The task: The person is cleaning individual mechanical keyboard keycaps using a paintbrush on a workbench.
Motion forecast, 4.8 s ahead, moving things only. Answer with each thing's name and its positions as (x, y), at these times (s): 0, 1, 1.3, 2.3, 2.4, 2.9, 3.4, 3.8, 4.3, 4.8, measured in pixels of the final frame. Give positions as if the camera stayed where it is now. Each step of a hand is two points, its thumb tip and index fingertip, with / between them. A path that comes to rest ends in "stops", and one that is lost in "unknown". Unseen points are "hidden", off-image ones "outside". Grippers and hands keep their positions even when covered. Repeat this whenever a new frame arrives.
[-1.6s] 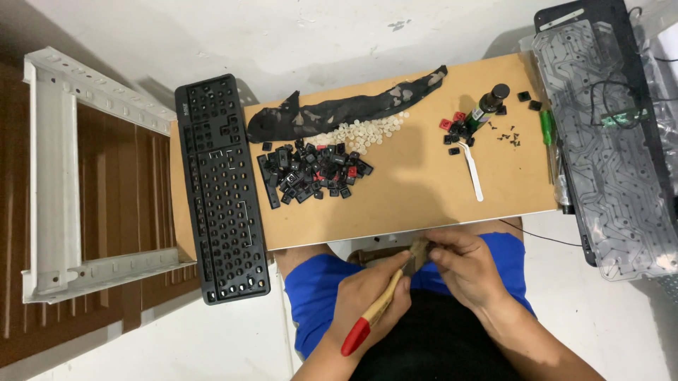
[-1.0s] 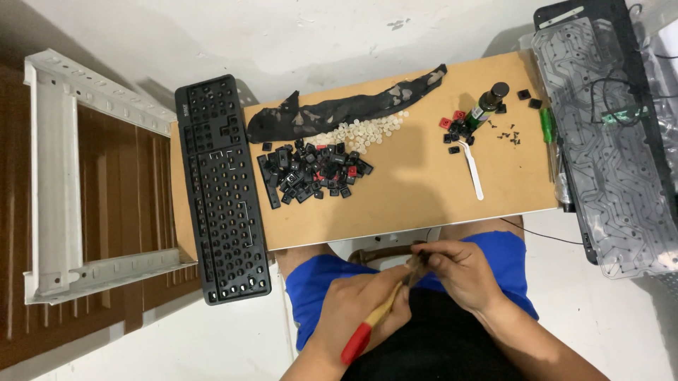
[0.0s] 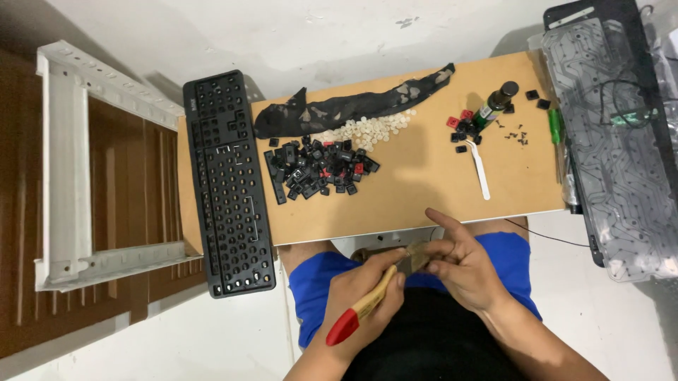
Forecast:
paintbrush with red-tipped wooden handle: (377, 293) (321, 319) (326, 328) (332, 285) (331, 286) (361, 313) (388, 313) (404, 315) (396, 312) (397, 318)
black keycap: (429, 257) (312, 201) (265, 170) hidden hidden hidden hidden hidden hidden hidden
black keycap: (510, 108) (510, 108) (510, 108) (514, 104) (511, 106) (491, 208) (423, 271) stops
left hand: (400, 276)/(403, 252) (329, 310)/(335, 296) (336, 320)/(341, 306) (343, 273)/(344, 261) (341, 274)/(342, 261) (378, 302)/(383, 283) (403, 298)/(403, 276) (421, 305)/(425, 289) (416, 298)/(421, 280) (418, 306)/(427, 294)
right hand: (428, 268)/(430, 213) (316, 211)/(309, 199) (283, 178)/(269, 173) (522, 113)/(516, 94) (512, 112)/(515, 106) (500, 213)/(481, 199) (427, 272)/(413, 264) (429, 270)/(418, 265) (428, 278)/(422, 273) (427, 276)/(414, 265)

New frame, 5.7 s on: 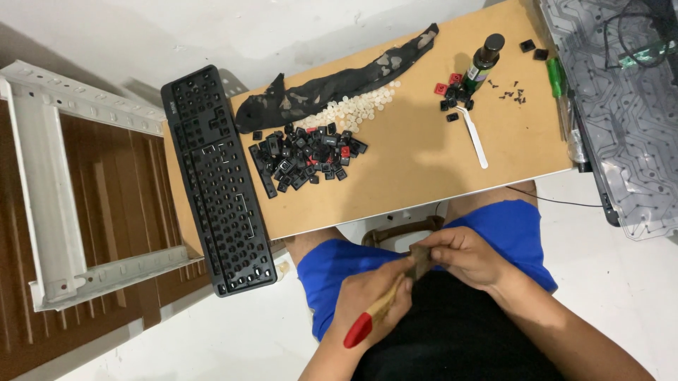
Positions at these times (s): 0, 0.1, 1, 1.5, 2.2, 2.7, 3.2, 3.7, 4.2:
paintbrush with red-tipped wooden handle: (388, 296) (381, 299) (377, 288) (374, 284) (386, 290) (380, 286) (361, 297) (303, 316) (311, 324)
black keycap: (427, 251) (426, 250) (416, 243) (417, 238) (431, 238) (429, 246) (419, 249) (356, 243) (268, 194)
left hand: (406, 285)/(410, 269) (400, 283)/(407, 263) (398, 273)/(404, 256) (393, 268)/(401, 255) (406, 276)/(411, 252) (402, 274)/(409, 256) (383, 286)/(394, 269) (315, 300)/(317, 278) (319, 313)/(326, 297)
right hand: (432, 256)/(415, 249) (433, 252)/(413, 246) (424, 248)/(409, 241) (424, 243)/(410, 229) (429, 249)/(418, 228) (432, 255)/(427, 244) (427, 255)/(421, 245) (360, 250)/(355, 241) (273, 200)/(265, 193)

